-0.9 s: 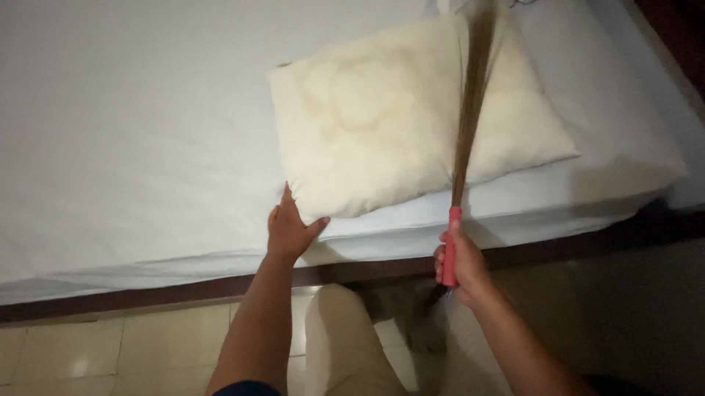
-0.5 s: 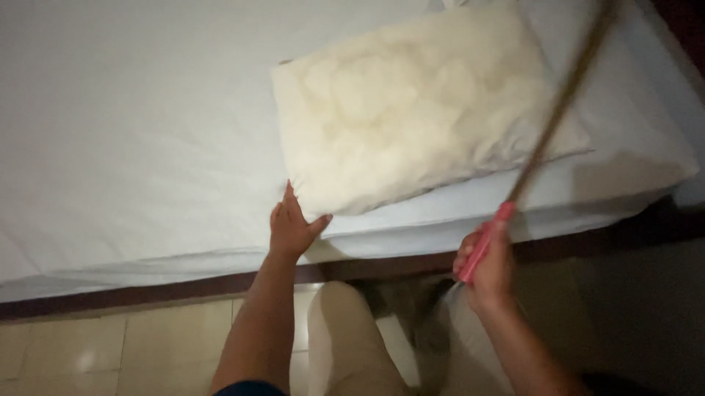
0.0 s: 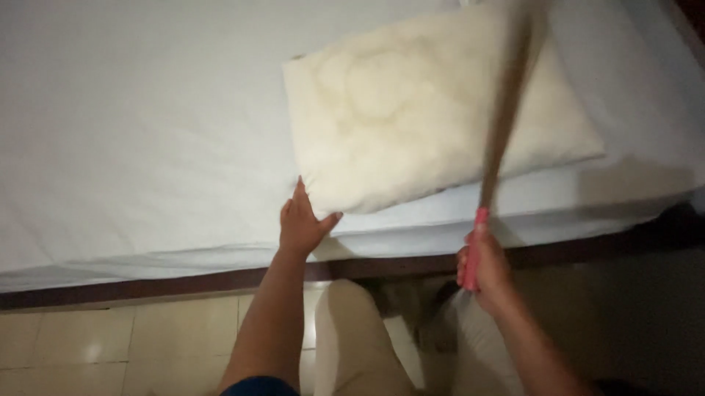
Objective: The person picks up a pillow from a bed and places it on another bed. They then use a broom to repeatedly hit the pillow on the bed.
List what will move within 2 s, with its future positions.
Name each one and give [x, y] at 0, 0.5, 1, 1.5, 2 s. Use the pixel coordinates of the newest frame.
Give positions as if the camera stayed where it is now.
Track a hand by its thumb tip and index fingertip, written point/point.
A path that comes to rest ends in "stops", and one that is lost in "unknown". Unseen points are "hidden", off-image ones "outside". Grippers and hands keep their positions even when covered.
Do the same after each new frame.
stick broom with red handle: [496, 148] [523, 148] [437, 150] [412, 138] [380, 157]
left hand: [341, 215]/[298, 179] [339, 217]/[296, 183] [330, 215]/[294, 179] [330, 203]/[307, 184] [335, 207]/[323, 194]
right hand: [483, 227]/[469, 242] [490, 220]/[475, 226] [440, 229]/[435, 247] [418, 245]/[421, 257] [394, 245]/[403, 258]

